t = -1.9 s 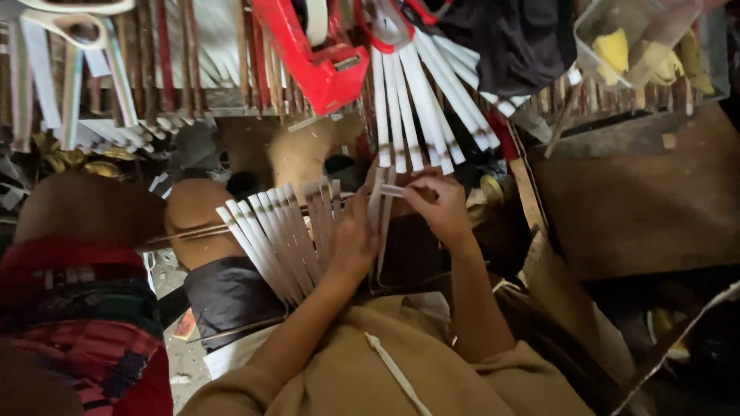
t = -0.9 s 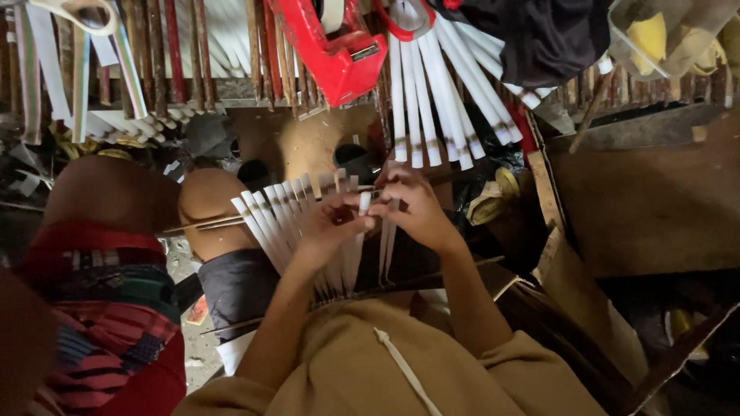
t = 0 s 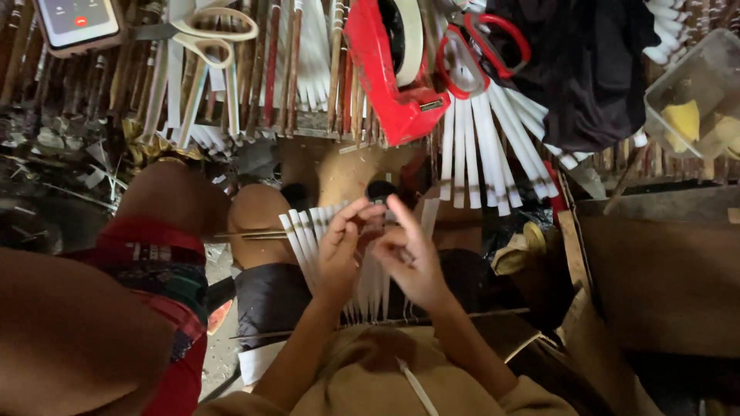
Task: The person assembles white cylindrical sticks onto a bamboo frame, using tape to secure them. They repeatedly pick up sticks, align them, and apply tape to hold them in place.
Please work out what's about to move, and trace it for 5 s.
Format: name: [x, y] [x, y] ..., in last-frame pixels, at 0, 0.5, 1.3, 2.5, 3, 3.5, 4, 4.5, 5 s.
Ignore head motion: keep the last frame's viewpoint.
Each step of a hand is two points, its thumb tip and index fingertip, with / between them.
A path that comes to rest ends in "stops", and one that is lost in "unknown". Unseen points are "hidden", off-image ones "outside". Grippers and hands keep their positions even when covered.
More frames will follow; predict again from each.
left hand: [353, 221]/[364, 198] [348, 221]/[368, 214] [426, 242]/[428, 218] [394, 250]/[406, 229] [385, 241]/[395, 241] [312, 221]/[323, 194] [335, 220]/[361, 219] [424, 250]/[427, 203] [440, 240]/[436, 228]
right hand: [374, 250]/[389, 198] [380, 245]/[378, 214] [440, 225]/[445, 220] [370, 254]/[376, 202] [412, 74]/[420, 96] [360, 249]/[365, 262] [364, 247]/[373, 254] [477, 222]/[473, 219] [448, 233]/[443, 219]

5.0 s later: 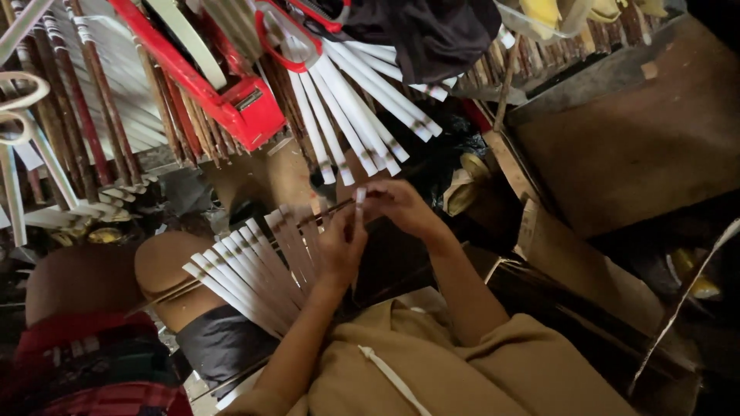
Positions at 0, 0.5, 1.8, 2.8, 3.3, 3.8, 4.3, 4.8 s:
bamboo stick with a fan of white tubes: [268, 272] [271, 274] [238, 276] [50, 33] outside outside [86, 44] [133, 53]
left hand: [364, 217]/[356, 206] [351, 249]/[338, 230] [165, 338]/[132, 292] [246, 227]/[251, 222] [244, 231]/[257, 221] [241, 232]/[256, 220] [247, 229]/[255, 222] [247, 230]/[251, 224]
right hand: [362, 209]/[352, 197] [336, 229]/[336, 221] [332, 278]/[350, 283] outside outside outside [60, 8]/outside [105, 50]/[124, 57]

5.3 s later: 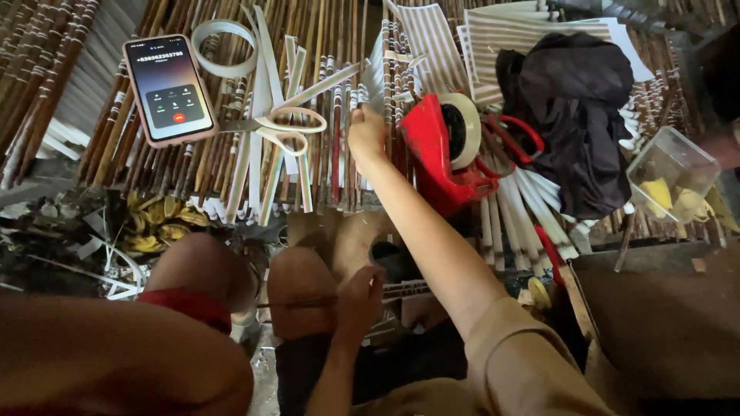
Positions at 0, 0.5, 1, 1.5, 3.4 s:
bamboo stick with a fan of white tubes: [370, 116] [365, 118] [362, 130] [365, 130] [447, 136]
pair of thin bamboo sticks: [379, 294] [379, 289] [375, 287] [380, 289] [474, 297]
left hand: [382, 272]/[382, 270] [391, 276]/[396, 272] [380, 271]/[385, 267] [385, 272]/[390, 268] [581, 331]/[584, 282]
right hand: [360, 111]/[351, 108] [336, 108]/[331, 116] [339, 102]/[346, 103] [344, 106]/[342, 110] unknown

